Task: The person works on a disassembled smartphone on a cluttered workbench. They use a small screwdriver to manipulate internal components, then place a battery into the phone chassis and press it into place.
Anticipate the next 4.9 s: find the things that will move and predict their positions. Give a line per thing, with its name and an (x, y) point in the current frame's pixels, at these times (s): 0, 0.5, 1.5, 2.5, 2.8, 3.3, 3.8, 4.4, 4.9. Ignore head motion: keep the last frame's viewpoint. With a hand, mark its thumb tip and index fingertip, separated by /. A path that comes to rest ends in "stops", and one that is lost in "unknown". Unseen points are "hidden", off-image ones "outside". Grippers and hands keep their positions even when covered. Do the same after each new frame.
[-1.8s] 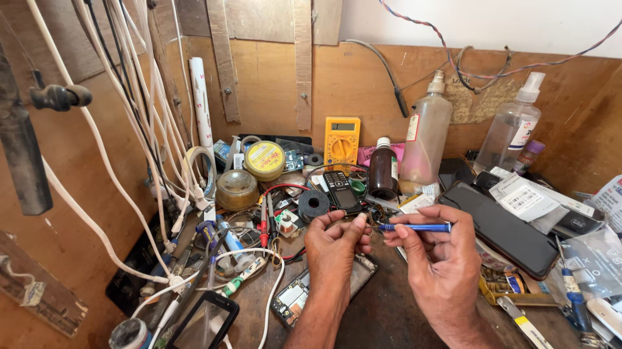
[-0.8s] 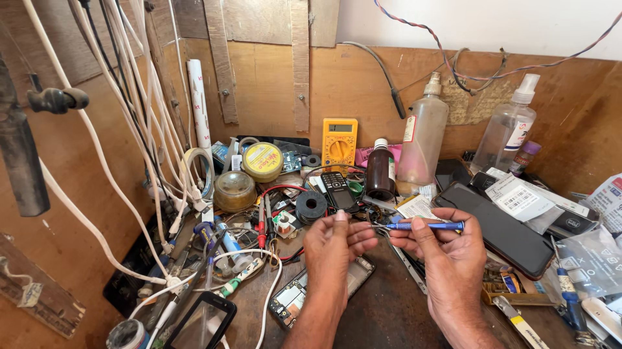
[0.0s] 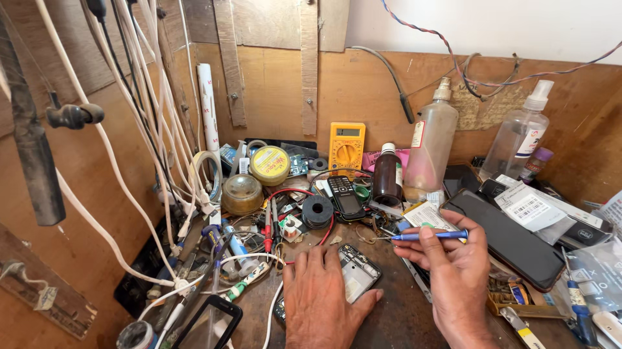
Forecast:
small blue screwdriver: (426, 236) (390, 219) (421, 208) (426, 222) (425, 224) (421, 228) (421, 228) (428, 222) (423, 224)
opened smartphone chassis: (345, 278) (344, 272) (354, 259) (352, 287) (352, 287) (351, 289) (350, 288) stops
left hand: (376, 298)/(333, 243) (370, 290)/(330, 235) (373, 274)/(333, 224) (368, 250)/(351, 239) (369, 251)/(350, 241) (367, 250)/(350, 240) (367, 250)/(353, 241) (365, 247)/(353, 238) (366, 246)/(353, 236)
right hand: (427, 228)/(441, 214) (383, 220)/(400, 190) (415, 205)/(443, 178) (420, 220)/(441, 191) (418, 223)/(439, 194) (414, 227)/(435, 197) (413, 226)/(435, 197) (423, 220)/(444, 191) (416, 223)/(437, 192)

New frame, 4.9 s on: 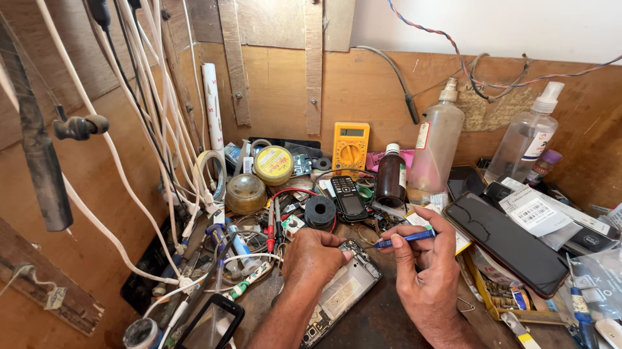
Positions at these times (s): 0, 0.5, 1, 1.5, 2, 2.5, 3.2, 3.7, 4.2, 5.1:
small blue screwdriver: (402, 239) (403, 239) (402, 241) (400, 241) (395, 242) (386, 247) (377, 266) stops
opened smartphone chassis: (333, 293) (337, 291) (336, 292) (335, 292) (335, 293) (336, 294) (334, 320) stops
left hand: (352, 256)/(340, 245) (353, 255)/(341, 244) (352, 256)/(340, 245) (351, 257)/(341, 246) (350, 257)/(341, 245) (348, 261)/(338, 248) (349, 285)/(337, 268) stops
right hand: (396, 238)/(417, 209) (396, 239)/(417, 210) (396, 239)/(415, 212) (394, 240)/(413, 213) (389, 241)/(407, 213) (379, 248)/(392, 223) (365, 268)/(386, 257) (360, 269)/(374, 249) (361, 271)/(382, 253) (362, 270)/(378, 249)

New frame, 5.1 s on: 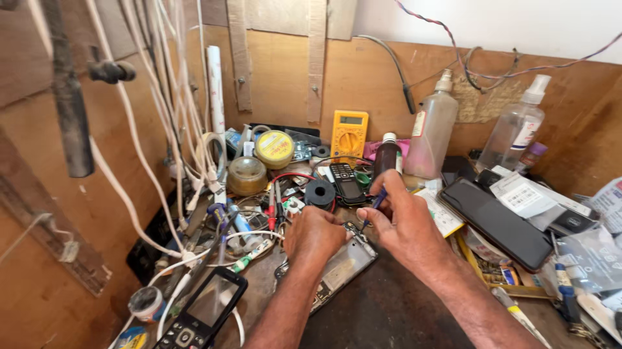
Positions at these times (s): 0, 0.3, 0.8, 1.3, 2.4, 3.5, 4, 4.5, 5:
small blue screwdriver: (376, 205) (376, 206) (382, 210) (450, 236) (409, 246) (431, 265) (429, 255) stops
opened smartphone chassis: (333, 268) (333, 268) (336, 269) (356, 281) (378, 264) (393, 276) stops
white phone battery with green sticker: (439, 213) (439, 213) (439, 213) (439, 213) (439, 213) (439, 213) (439, 213) (442, 217) (417, 216)
left hand: (350, 236)/(338, 223) (348, 238)/(336, 225) (354, 239)/(340, 226) (377, 245)/(364, 235) (407, 299)/(366, 211) (374, 232)/(370, 207) (447, 224)/(431, 217) (465, 207)/(453, 214) (448, 209)/(437, 210)
right hand: (364, 211)/(379, 191) (362, 211)/(374, 195) (371, 211)/(391, 203) (469, 236)/(487, 226) (433, 253)/(443, 240) (451, 249)/(459, 246) (510, 257)/(528, 245) (552, 254)/(608, 223) (561, 247)/(617, 215)

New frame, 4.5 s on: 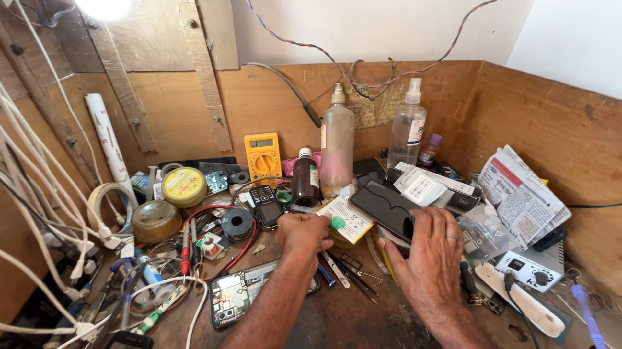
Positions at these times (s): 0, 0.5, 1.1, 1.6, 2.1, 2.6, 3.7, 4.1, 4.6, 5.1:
opened smartphone chassis: (260, 291) (260, 291) (260, 291) (255, 296) (258, 303) (253, 304) (251, 295) (250, 289) (254, 298) (248, 282)
white phone battery with green sticker: (345, 219) (316, 225) (308, 255) (299, 279) (276, 299) (268, 302) (263, 293) (258, 288) (263, 298) (256, 281)
left hand: (330, 215)/(323, 222) (298, 224)/(291, 226) (264, 270)/(253, 256) (238, 341)/(221, 253) (217, 347)/(210, 257) (212, 347)/(202, 265) (217, 328)/(214, 254) (216, 315)/(212, 244) (217, 329)/(213, 261) (212, 306)/(211, 245)
right hand: (386, 244)/(416, 211) (373, 241)/(403, 207) (291, 292)/(302, 242) (290, 315)/(289, 254) (263, 337)/(257, 275) (253, 338)/(257, 279) (267, 315)/(259, 292) (266, 305)/(258, 281) (292, 319)/(290, 285) (284, 300)/(283, 271)

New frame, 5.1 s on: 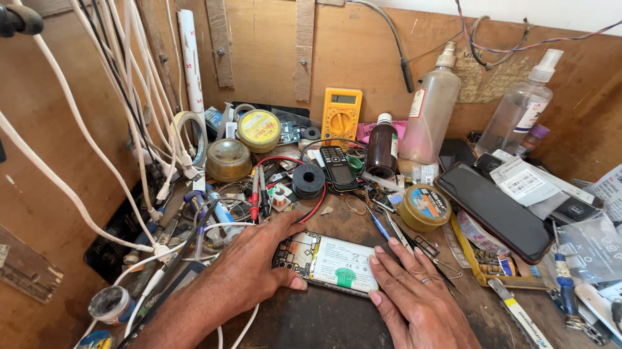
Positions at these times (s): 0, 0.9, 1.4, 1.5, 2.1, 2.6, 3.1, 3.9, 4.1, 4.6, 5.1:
opened smartphone chassis: (329, 262) (351, 316) (376, 303) (375, 283) (343, 242) (335, 235) (333, 236) (344, 237) stops
white phone battery with green sticker: (345, 266) (374, 328) (401, 322) (397, 301) (352, 254) (344, 244) (351, 239) (349, 242) stops
left hand: (302, 286)/(304, 213) (322, 302)/(300, 238) (297, 286)/(263, 263) (328, 281)/(306, 259) (308, 221)/(325, 215) (300, 213)/(319, 206) (298, 215)/(319, 207) (306, 208)/(330, 203) stops
right hand: (374, 295)/(375, 260) outside/(375, 273) outside/(429, 276) (378, 335)/(435, 267) (375, 270)/(392, 246) (333, 269)/(373, 242) (365, 231)/(363, 227) (361, 221)/(359, 207) (361, 222)/(360, 208) stops

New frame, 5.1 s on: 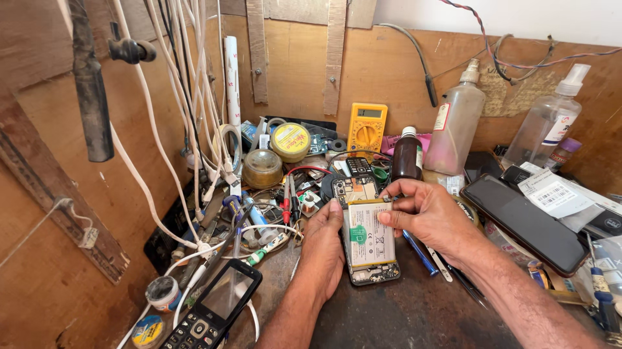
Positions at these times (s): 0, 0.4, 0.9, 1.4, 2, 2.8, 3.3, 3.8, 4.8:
left hand: (334, 203)/(356, 201) (335, 203)/(357, 202) (336, 200)/(357, 199) (335, 201)/(357, 200) (361, 210)/(363, 201) (365, 213)/(365, 198) (363, 211)/(364, 197) (365, 209)/(364, 197) (358, 214)/(360, 205)
right hand: (380, 217)/(379, 205) (378, 221)/(378, 207) (373, 221)/(376, 205) (372, 223)/(374, 203) (373, 223)/(375, 204) (372, 222)/(382, 196) (378, 208)/(378, 210) (377, 212)/(379, 212) (377, 219)/(383, 218)

